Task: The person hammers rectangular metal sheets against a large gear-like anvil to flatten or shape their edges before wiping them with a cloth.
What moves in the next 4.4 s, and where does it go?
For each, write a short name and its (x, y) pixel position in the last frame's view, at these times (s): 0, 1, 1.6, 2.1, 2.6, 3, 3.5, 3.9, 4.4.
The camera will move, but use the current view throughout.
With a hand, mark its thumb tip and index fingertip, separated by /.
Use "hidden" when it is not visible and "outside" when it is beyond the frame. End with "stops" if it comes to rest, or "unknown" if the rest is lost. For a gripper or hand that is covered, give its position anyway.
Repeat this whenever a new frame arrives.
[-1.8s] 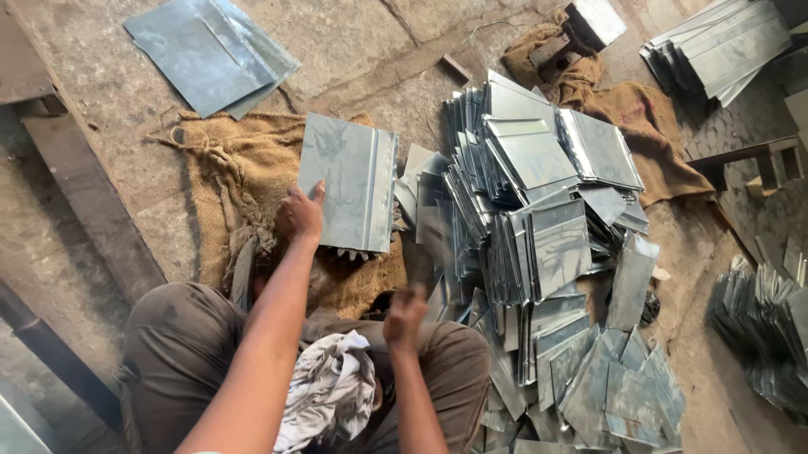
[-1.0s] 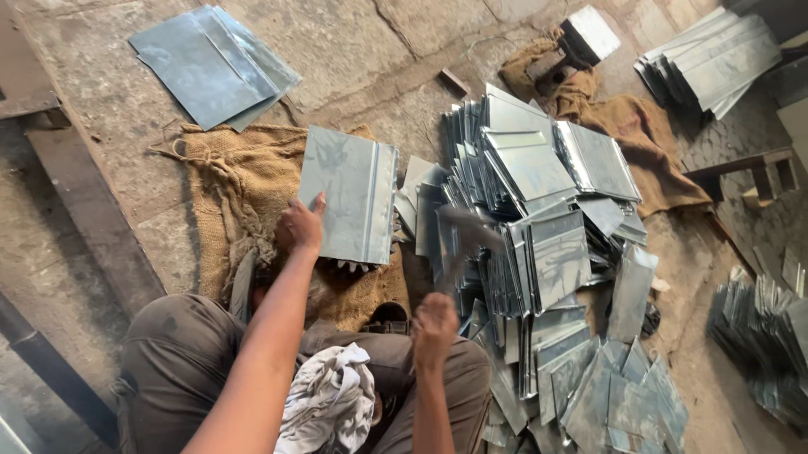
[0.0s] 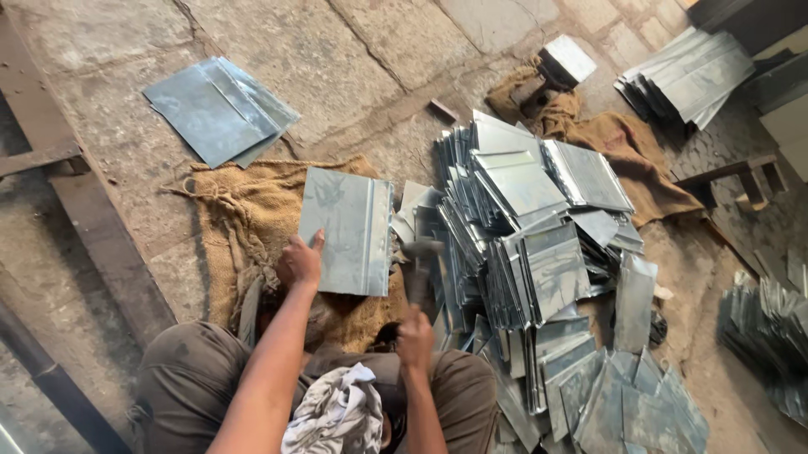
rectangular metal sheet with folded edge: (346, 232) (345, 239) (346, 245) (345, 247) (342, 248) (335, 244) (338, 259) stops
hammer: (418, 275) (444, 285) (435, 271) (474, 283) (489, 282) (443, 257) (418, 275) (503, 316) (497, 282)
left hand: (322, 232)/(302, 253) (322, 240)/(302, 260) (322, 246)/(300, 265) (323, 248)/(299, 265) (332, 261)/(297, 264) (327, 261)/(291, 265) (327, 270)/(292, 272) (326, 269)/(295, 274) (324, 276)/(288, 276)
right hand: (416, 305)/(406, 323) (413, 314)/(404, 318) (414, 302)/(408, 302) (440, 314)/(425, 313) (451, 315)/(435, 314) (428, 298)/(416, 311) (410, 299)/(398, 311) (456, 318)/(444, 315) (454, 321)/(441, 314)

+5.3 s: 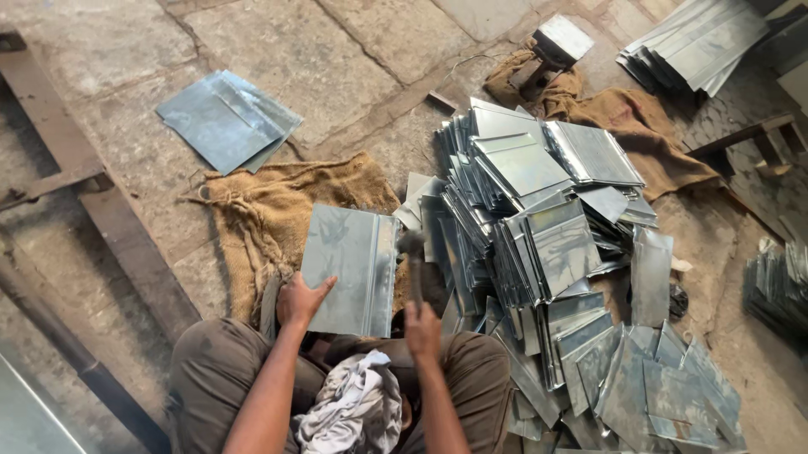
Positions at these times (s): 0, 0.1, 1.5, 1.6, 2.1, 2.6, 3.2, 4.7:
rectangular metal sheet with folded edge: (347, 270) (346, 272) (349, 283) (349, 285) (347, 286) (346, 284) (347, 290) (351, 280)
hammer: (414, 271) (444, 252) (527, 285) (498, 282) (494, 242) (450, 236) (458, 244) (442, 253)
right hand: (421, 297)/(416, 308) (434, 297)/(425, 307) (475, 300)/(462, 295) (449, 286)/(438, 288) (462, 285)/(450, 282) (438, 280)/(430, 290) (444, 286)/(436, 284) (438, 301)/(434, 291)

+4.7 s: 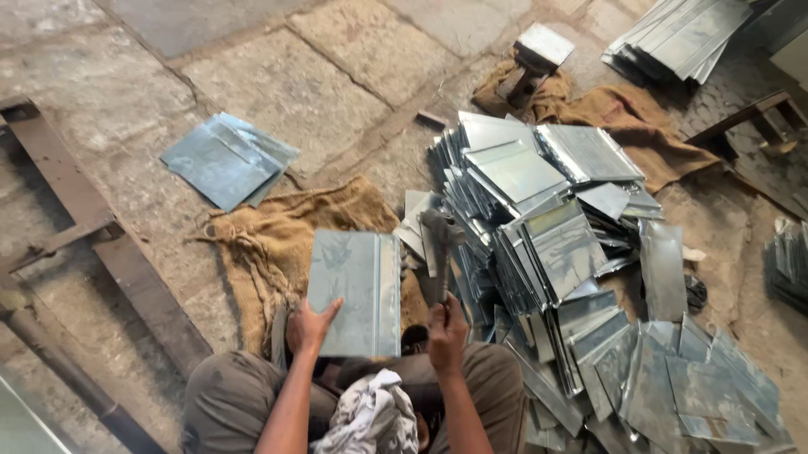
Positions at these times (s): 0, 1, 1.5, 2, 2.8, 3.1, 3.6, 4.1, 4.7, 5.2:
rectangular metal sheet with folded edge: (355, 294) (349, 272) (349, 267) (349, 265) (352, 263) (351, 263) (352, 249) (350, 239) (352, 230) (350, 232)
hammer: (439, 259) (422, 259) (423, 252) (415, 255) (442, 258) (419, 271) (418, 261) (418, 260) (439, 270) (416, 287)
left hand: (341, 300)/(311, 305) (340, 281)/(308, 288) (337, 278)/(306, 287) (338, 278)/(307, 285) (342, 268)/(311, 276) (340, 263)/(306, 264) (341, 259)/(313, 273) (342, 252)/(311, 265) (342, 237)/(314, 253) (340, 239)/(315, 256)
right hand: (440, 306)/(435, 297) (421, 304)/(421, 290) (422, 297)/(424, 280) (414, 295)/(420, 281) (438, 308)/(439, 289) (419, 314)/(426, 303) (420, 309)/(427, 295) (423, 309)/(422, 296) (431, 315)/(424, 306) (417, 325)/(417, 312)

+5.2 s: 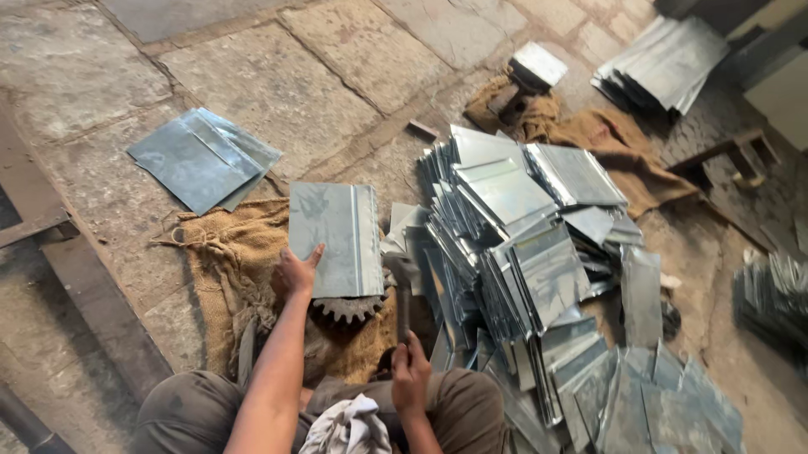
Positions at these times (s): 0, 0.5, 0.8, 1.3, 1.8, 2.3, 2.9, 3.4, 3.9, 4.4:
rectangular metal sheet with folded edge: (335, 241) (336, 239) (337, 240) (334, 303) (341, 321) (343, 327) (346, 324) stops
hammer: (403, 303) (393, 312) (398, 313) (419, 298) (399, 299) (391, 296) (514, 315) (591, 288) (506, 242) (449, 273)
left hand: (324, 248)/(296, 265) (329, 246)/(299, 264) (329, 247)/(299, 262) (321, 309)/(289, 315) (328, 332)/(295, 333) (328, 334)/(297, 335) (330, 334)/(298, 337) (333, 331)/(301, 334) (330, 331)/(299, 332) (329, 327)/(297, 328)
right hand: (402, 343)/(402, 329) (397, 349)/(393, 346) (401, 350)/(399, 346) (418, 337)/(416, 335) (403, 334)/(401, 334) (395, 328)/(398, 335) (451, 310)/(441, 311) (488, 315)/(476, 311) (453, 300)/(456, 304) (435, 324)/(426, 330)

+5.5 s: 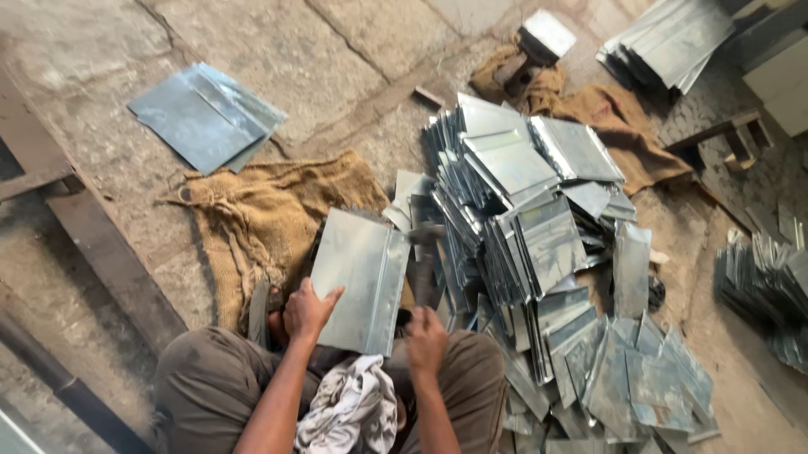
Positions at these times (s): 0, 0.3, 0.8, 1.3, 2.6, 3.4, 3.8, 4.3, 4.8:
hammer: (423, 265) (478, 269) (452, 264) (539, 259) (535, 259) (404, 269) (479, 282) (501, 287) (522, 268)
right hand: (419, 305)/(413, 310) (439, 311)/(435, 307) (433, 310)/(424, 314) (474, 301)/(468, 289) (463, 288)/(450, 285) (408, 299)/(407, 313) (433, 301)/(426, 306) (443, 309)/(434, 306) (463, 315)/(449, 315)

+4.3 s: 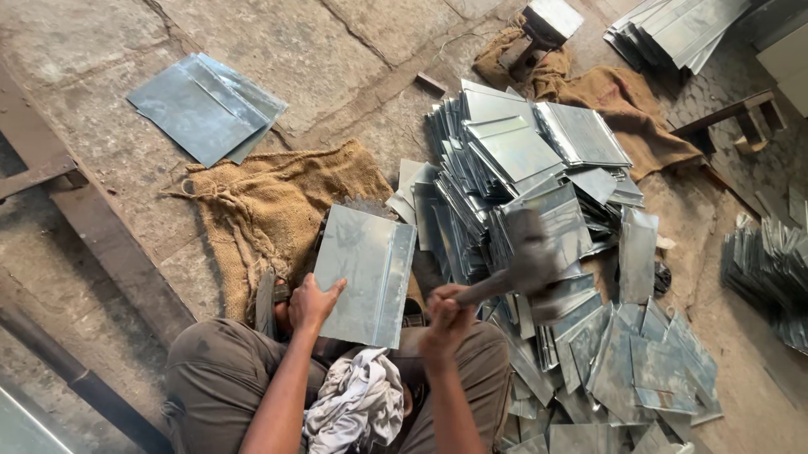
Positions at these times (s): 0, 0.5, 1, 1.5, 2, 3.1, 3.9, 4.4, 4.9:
rectangular metal sheet with folded edge: (361, 276) (364, 270) (364, 275) (364, 272) (361, 269) (362, 194) (364, 191) (365, 185) (365, 184)
hammer: (505, 281) (527, 263) (470, 248) (451, 247) (439, 250) (425, 267) (536, 285) (665, 264) (458, 221)
left hand: (345, 282)/(316, 284) (348, 281)/(318, 281) (348, 280)/(319, 282) (347, 282)/(318, 279) (346, 276)/(318, 280) (362, 208)/(347, 183) (362, 205)/(349, 183) (364, 201)/(352, 182) (359, 200)/(342, 179)
right hand: (447, 303)/(438, 299) (467, 308)/(453, 308) (449, 303)/(439, 309) (438, 300)/(430, 310) (428, 302)/(421, 310) (419, 303)/(417, 316) (495, 288)/(486, 277) (662, 280)/(619, 240) (461, 276)/(449, 279)

